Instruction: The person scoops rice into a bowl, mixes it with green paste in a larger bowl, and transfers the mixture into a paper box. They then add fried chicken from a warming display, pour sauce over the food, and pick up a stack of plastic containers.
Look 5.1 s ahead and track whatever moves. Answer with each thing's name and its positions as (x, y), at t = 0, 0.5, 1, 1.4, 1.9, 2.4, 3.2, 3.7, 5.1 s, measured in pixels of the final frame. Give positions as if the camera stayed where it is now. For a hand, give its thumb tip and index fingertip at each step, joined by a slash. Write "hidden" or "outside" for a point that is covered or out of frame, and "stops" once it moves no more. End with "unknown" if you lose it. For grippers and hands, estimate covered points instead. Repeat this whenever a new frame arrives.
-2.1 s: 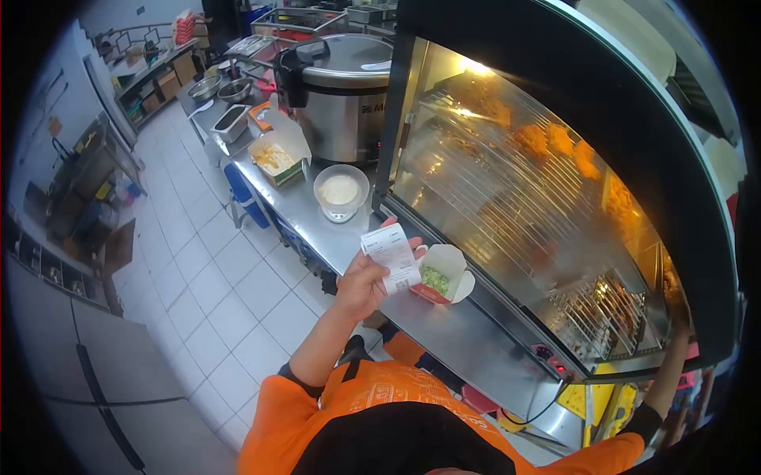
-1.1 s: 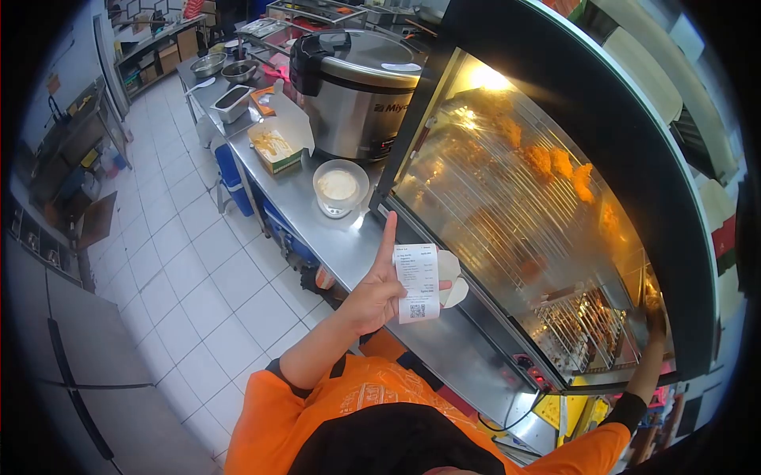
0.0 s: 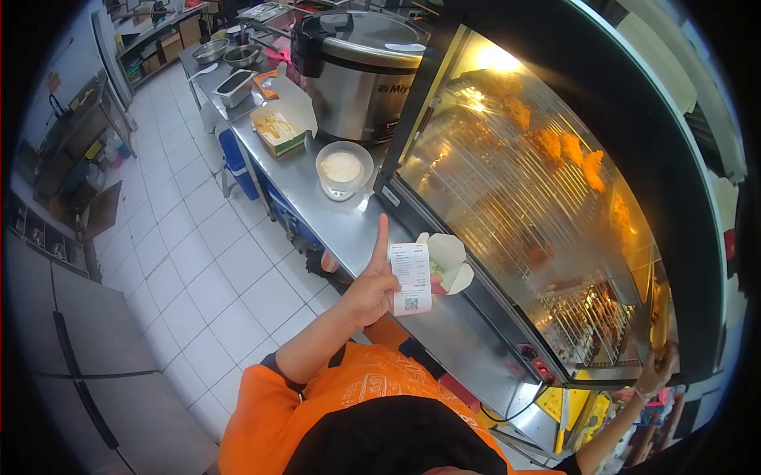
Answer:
white paper receipt: (410, 278) (336, 301) (246, 330) (273, 341) (326, 284) (376, 280) (350, 296) (353, 296) (312, 312)
handful of fried chicken pieces: hidden (518, 266) (336, 170) (343, 169) stops
left hand: (403, 286)/(385, 216) (334, 304)/(317, 255) (247, 337)/(213, 310) (269, 346)/(250, 317) (321, 293)/(307, 251) (372, 308)/(349, 233) (341, 309)/(335, 260) (356, 311)/(338, 266) (307, 318)/(292, 283)
right hand: (656, 352)/(669, 340) (483, 286)/(499, 277) (333, 171)/(328, 154) (418, 216)/(406, 202) unknown

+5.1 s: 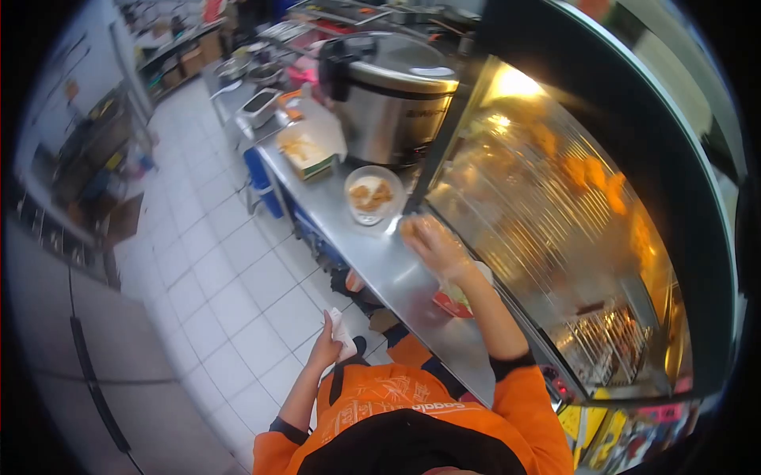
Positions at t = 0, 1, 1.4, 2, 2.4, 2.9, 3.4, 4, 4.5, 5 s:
white paper receipt: (341, 335) (303, 353) (290, 365) (376, 298) (396, 303) (365, 311) (283, 328) (250, 305) (313, 227) (366, 195)
clear plastic bowl: (373, 192) (373, 192) (373, 192) (373, 192) (373, 192) (373, 192) (373, 192) (376, 193) (419, 238) (504, 288)
handful of fried chicken pieces: (371, 196) (371, 196) (371, 196) (371, 196) (371, 196) (371, 196) (371, 196) (376, 193) (422, 239) (505, 297)
left hand: (336, 341)/(322, 306) (303, 361)/(290, 334) (302, 373)/(290, 352) (374, 307)/(343, 252) (395, 319)/(365, 257) (365, 321)/(341, 270) (288, 340)/(257, 303) (271, 317)/(254, 295) (356, 242)/(328, 214) (385, 237)/(379, 196)
right hand: (408, 238)/(409, 225) (389, 213)/(391, 215) (502, 267)/(499, 253) (677, 349)/(679, 346) (677, 351)/(679, 346) (620, 345)/(629, 335) (386, 207)/(370, 197) (387, 202)/(387, 207) (447, 253)/(441, 252) (513, 315)/(536, 310)

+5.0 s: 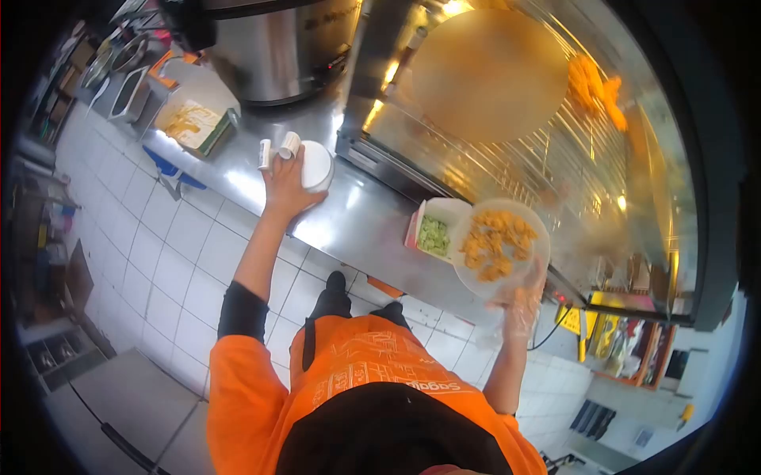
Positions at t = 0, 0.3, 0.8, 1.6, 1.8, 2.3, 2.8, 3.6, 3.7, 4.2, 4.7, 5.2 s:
white paper receipt: (281, 148) (402, 209) (420, 249) (243, 219) (240, 220) (241, 219) (245, 224) (461, 332) (502, 343) (540, 310) (579, 330) (613, 326)
clear plastic bowl: (501, 247) (495, 249) (508, 255) (330, 241) (319, 203) (323, 197) stops
white kitchen scale: (310, 167) (311, 204) (311, 204) (311, 204) (311, 204) (311, 204) (311, 204) (311, 204) (311, 204) (311, 204) (311, 204) hidden
red and white paper box: (435, 232) (435, 232) (435, 232) (435, 232) (435, 232) (435, 232) (439, 247) (495, 391) (500, 410) (550, 362) (548, 313) (548, 313)
handful of fried chicken pieces: (497, 243) (480, 246) (494, 251) (435, 248) (435, 248) (435, 248) (435, 246) (498, 395) (502, 413) (551, 364) (551, 314) (551, 314)
left hand: (324, 191)/(299, 143) (423, 267)/(423, 228) (412, 285)/(418, 265) (282, 230)/(246, 218) (282, 227)/(243, 215) (279, 221)/(243, 213) (278, 220)/(247, 213) (464, 328)/(470, 315) (507, 344)/(514, 329) (530, 325)/(548, 312) (569, 370)/(590, 349) (608, 353)/(622, 339)
right hand: (517, 279)/(537, 256) (516, 279)/(519, 255) (517, 290)/(538, 266) (375, 260)/(392, 225) (337, 226)/(361, 198) (375, 284)/(380, 261) (461, 260)/(465, 253) (495, 408)/(492, 402) (495, 426)/(493, 423) (551, 377)/(549, 370) (618, 368)/(615, 356) (597, 370)/(601, 359)

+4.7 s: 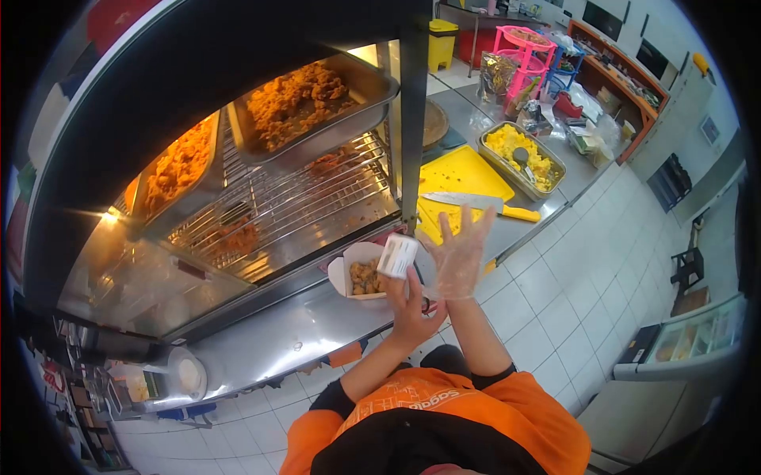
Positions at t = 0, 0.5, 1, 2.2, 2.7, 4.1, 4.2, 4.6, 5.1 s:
white paper receipt: (398, 255) (472, 173) (416, 153) (495, 218) (488, 216) (567, 182) stops
yellow-handled knife: (480, 204) (480, 204) (491, 210) (501, 230) (481, 193) stops
left hand: (442, 300)/(407, 266) (505, 198)/(490, 168) (450, 181)/(432, 147) (506, 238)/(501, 219) (494, 212)/(486, 191) (538, 248)/(538, 234) (549, 250)/(550, 238) (573, 192)/(567, 173) (664, 249)/(673, 238)
right hand: (480, 225)/(486, 205) (508, 237)/(505, 216) (520, 221)/(512, 207) (530, 240)/(535, 223) (522, 213)/(518, 196) (578, 189)/(587, 180) (578, 190)/(582, 183) (611, 254)/(608, 257) (659, 236)/(653, 231)

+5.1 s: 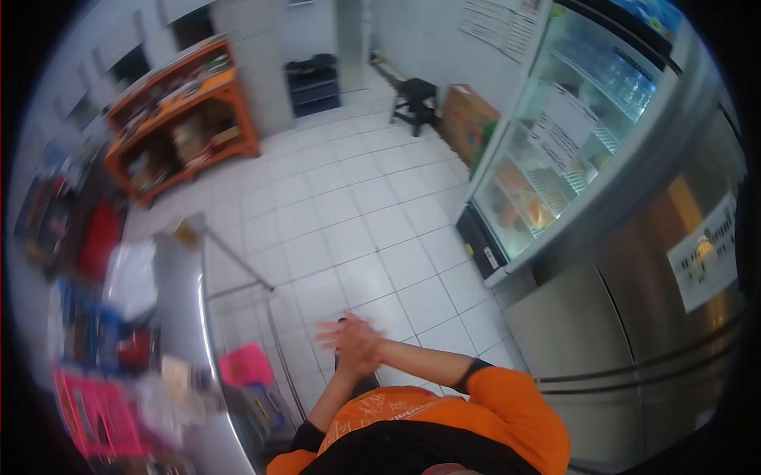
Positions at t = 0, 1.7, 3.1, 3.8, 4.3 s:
sauce squeeze bottle with pink cap: hidden hidden (388, 193) (523, 467) hidden
glass fridge door: (565, 137) (546, 173) (540, 95) hidden hidden
left hand: (385, 348)/(377, 319) (476, 187)/(476, 191) (396, 199)/(397, 201) (523, 445)/(519, 442) unknown
right hand: (357, 322)/(343, 316) (494, 122)/(505, 126) (427, 174)/(442, 170) outside unknown

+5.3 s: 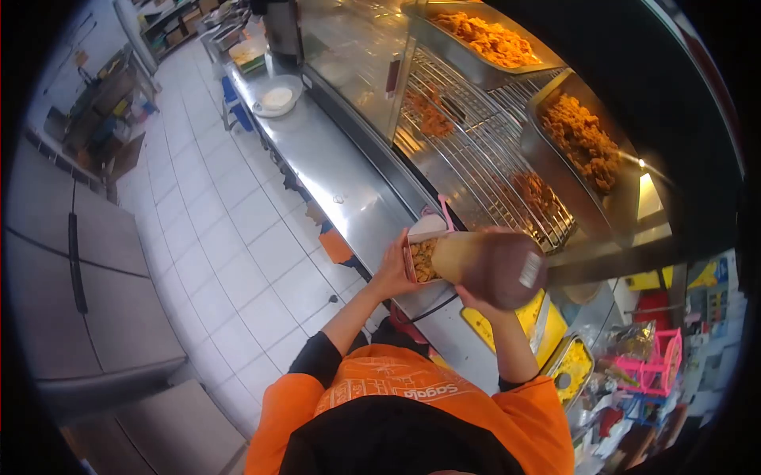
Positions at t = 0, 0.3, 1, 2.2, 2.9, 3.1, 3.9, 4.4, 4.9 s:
red and white paper box: (426, 253) (408, 265) (403, 299) stops
sauce squeeze bottle with pink cap: (485, 264) (474, 270) (472, 247) (491, 251) (506, 251) (512, 245) (491, 237) (519, 253) (501, 230)
handful of fried chicken pieces: (423, 259) (405, 270) (407, 288) stops
left hand: (428, 285)/(405, 227) (408, 294)/(395, 234) (453, 285)/(459, 209) (476, 279)/(479, 214) (493, 281)/(499, 217) (490, 284)/(497, 218) (472, 274)/(477, 207) (500, 280)/(508, 221) (483, 264)/(484, 205)
right hand: (454, 292)/(496, 230) (448, 294)/(491, 231) (446, 270)/(482, 212) (471, 263)/(507, 220) (487, 263)/(524, 220) (484, 261)/(522, 219) (465, 257)/(501, 212) (489, 273)/(535, 219) (470, 254)/(506, 211)

